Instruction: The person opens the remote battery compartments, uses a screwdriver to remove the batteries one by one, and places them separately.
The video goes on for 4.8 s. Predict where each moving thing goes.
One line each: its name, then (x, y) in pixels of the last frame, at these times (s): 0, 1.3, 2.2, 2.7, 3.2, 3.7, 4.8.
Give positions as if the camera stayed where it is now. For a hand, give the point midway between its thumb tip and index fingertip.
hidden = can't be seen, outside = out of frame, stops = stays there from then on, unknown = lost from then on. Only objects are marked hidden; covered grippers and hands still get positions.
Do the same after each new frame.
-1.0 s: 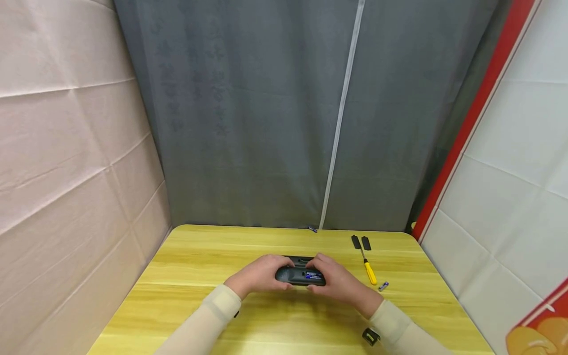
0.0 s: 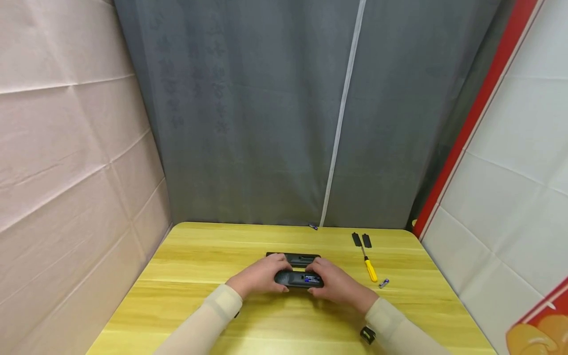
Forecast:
right hand: (306, 285) (304, 288) (303, 288) (303, 288) (303, 288) (303, 288) (314, 274)

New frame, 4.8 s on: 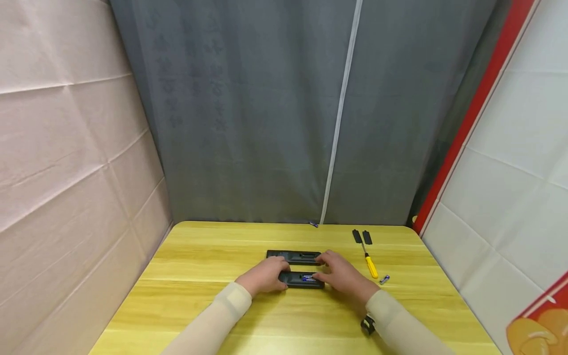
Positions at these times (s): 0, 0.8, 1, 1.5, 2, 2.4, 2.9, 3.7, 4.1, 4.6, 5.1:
yellow-handled screwdriver: (369, 260) (369, 260) (369, 260) (367, 255) (367, 254) (366, 253) (366, 252) (357, 253) (344, 257) (335, 265) (332, 273)
right hand: (315, 272) (364, 253) (369, 253) (368, 255) (368, 257) (368, 259) (367, 255) (351, 256) (337, 260) (333, 272) (330, 281)

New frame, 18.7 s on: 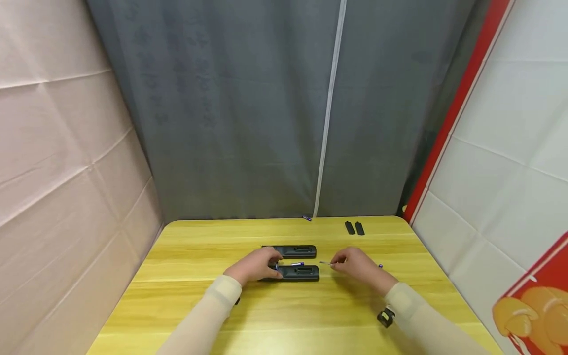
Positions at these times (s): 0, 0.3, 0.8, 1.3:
yellow-handled screwdriver: (337, 263) (348, 257) (363, 252) hidden
right hand: (332, 269) (342, 262) (360, 254) unknown

